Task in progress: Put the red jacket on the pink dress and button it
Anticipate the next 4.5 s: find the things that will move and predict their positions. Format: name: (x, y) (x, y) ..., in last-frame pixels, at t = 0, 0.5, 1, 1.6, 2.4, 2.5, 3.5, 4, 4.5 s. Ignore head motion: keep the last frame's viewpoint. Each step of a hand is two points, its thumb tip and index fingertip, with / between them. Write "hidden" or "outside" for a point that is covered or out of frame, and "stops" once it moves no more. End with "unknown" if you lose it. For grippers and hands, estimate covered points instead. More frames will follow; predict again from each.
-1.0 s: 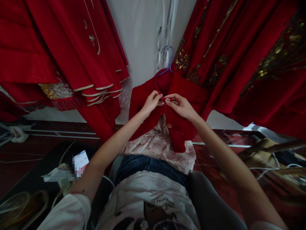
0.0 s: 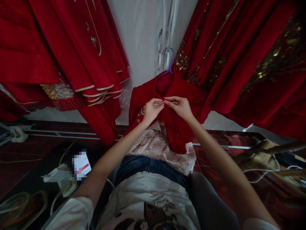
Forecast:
left hand: (165, 105)/(163, 102) (163, 104)/(163, 101) (164, 105)/(163, 104) (149, 126)/(150, 113) (169, 119)/(170, 117) (164, 116)/(166, 117) (147, 112)/(145, 109) (148, 111)/(148, 108) (147, 114)/(145, 108)
right hand: (166, 102)/(164, 99) (165, 102)/(165, 97) (164, 103)/(164, 98) (176, 111)/(178, 105) (177, 110)/(177, 104) (174, 112)/(174, 109) (156, 113)/(155, 110) (151, 111)/(149, 108) (152, 112)/(150, 108)

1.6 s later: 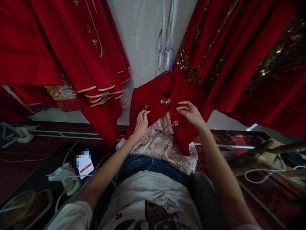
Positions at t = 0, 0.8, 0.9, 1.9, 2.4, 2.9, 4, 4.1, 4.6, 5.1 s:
left hand: (150, 125)/(151, 112) (170, 118)/(170, 116) (165, 116)/(166, 116) (148, 111)/(146, 109) (149, 111)/(149, 108) (148, 114)/(145, 108) (152, 125)/(151, 123) (151, 124)/(151, 122) (152, 124)/(151, 122) (144, 114)/(146, 112)
right hand: (177, 110)/(179, 104) (177, 109)/(177, 103) (174, 111)/(175, 108) (157, 113)/(156, 110) (152, 110)/(150, 108) (153, 111)/(151, 108) (156, 127)/(156, 124) (153, 125)/(154, 122) (154, 122)/(153, 121) (159, 128)/(157, 126)

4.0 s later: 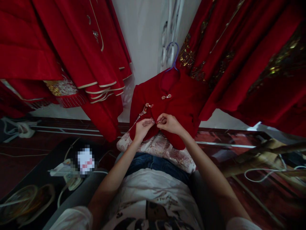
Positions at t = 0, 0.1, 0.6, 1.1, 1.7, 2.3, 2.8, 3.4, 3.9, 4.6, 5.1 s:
red jacket: (165, 107) (165, 106) (165, 107) (165, 108) (167, 107) (167, 107) (167, 108) (167, 107) (168, 107) (167, 111) (169, 85)
left hand: (154, 123)/(153, 121) (153, 122)/(153, 120) (154, 122)/(153, 120) (146, 112)/(149, 110) (155, 119)/(153, 117) (155, 124)/(155, 122) (152, 111)/(154, 107) (151, 109)/(153, 111) (169, 99)/(169, 97) (167, 96)/(166, 94) (159, 82)/(156, 78)
right hand: (158, 126)/(158, 122) (156, 123)/(156, 120) (157, 120)/(155, 119) (161, 127)/(159, 124) (167, 123)/(164, 121) (167, 123)/(164, 121) (168, 122)/(165, 120) (168, 123)/(165, 121) (170, 122)/(167, 120) (166, 85)/(168, 81) (191, 77)/(199, 75)

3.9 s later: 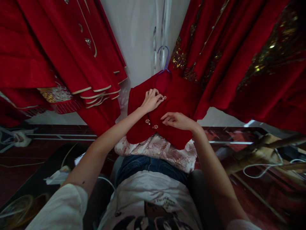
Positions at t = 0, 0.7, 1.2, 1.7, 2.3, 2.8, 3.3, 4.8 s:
red jacket: (163, 108) (162, 112) (163, 87) (164, 87) (139, 112) stops
pink brocade dress: (157, 148) (157, 148) (157, 148) (157, 148) (159, 132) (159, 133) (163, 136) (161, 136)
purple clothes hanger: (165, 69) (165, 69) (165, 69) (165, 69) (165, 69) (165, 69) (165, 69) (164, 78)
left hand: (163, 100)/(162, 98) (160, 97)/(160, 96) (152, 84)/(149, 80) unknown
right hand: (164, 123)/(161, 121) (157, 87)/(161, 83) (182, 78)/(190, 76) (195, 76)/(195, 85) (197, 85)/(195, 84) (197, 105)/(195, 103) (195, 100)/(194, 99) (202, 83)/(201, 82)

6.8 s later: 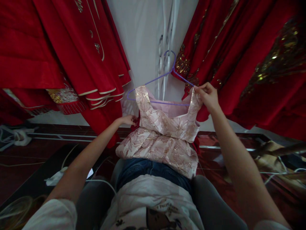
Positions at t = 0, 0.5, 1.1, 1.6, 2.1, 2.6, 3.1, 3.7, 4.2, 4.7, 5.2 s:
red jacket: (136, 121) (130, 118) (132, 109) (133, 103) (140, 105) (146, 107) (148, 103) (162, 93) (166, 95) (167, 107) (167, 110)
pink brocade dress: (162, 135) (162, 135) (163, 136) (164, 135) (163, 137) (159, 149) stops
purple clothes hanger: (170, 81) (170, 82) (172, 80) (173, 80) (171, 80) (170, 82) (169, 82) (170, 80) (171, 76) (170, 74) (170, 74)
left hand: (138, 123)/(138, 121) (135, 94)/(135, 99) (149, 75)/(146, 77) (142, 74)/(139, 77) unknown
right hand: (196, 86)/(200, 90) (195, 86)/(199, 90) (199, 83)/(203, 88) (199, 83)/(202, 86) (196, 84)/(199, 89) (179, 92)/(182, 92) (181, 88)/(184, 86) (221, 90)/(219, 84) (194, 103)/(195, 97) (166, 108)/(170, 103) (167, 108)/(168, 104)

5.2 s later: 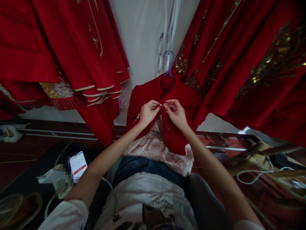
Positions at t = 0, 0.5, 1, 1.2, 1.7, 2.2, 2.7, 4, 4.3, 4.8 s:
left hand: (160, 107)/(160, 105) (163, 108)/(164, 107) (164, 107)/(163, 108) (164, 107)/(165, 107) (154, 110)/(162, 116) (157, 117)/(155, 117) (150, 114)/(145, 108) (145, 125)/(148, 121) (140, 126)/(144, 125) (143, 126)/(143, 125)
right hand: (165, 107)/(167, 103) (167, 104)/(165, 101) (166, 105)/(166, 99) (166, 107)/(166, 96) (172, 113)/(170, 107) (155, 121)/(159, 117) (159, 118)/(161, 113) (158, 118)/(156, 118) (160, 126)/(162, 125) (156, 130)/(158, 126)

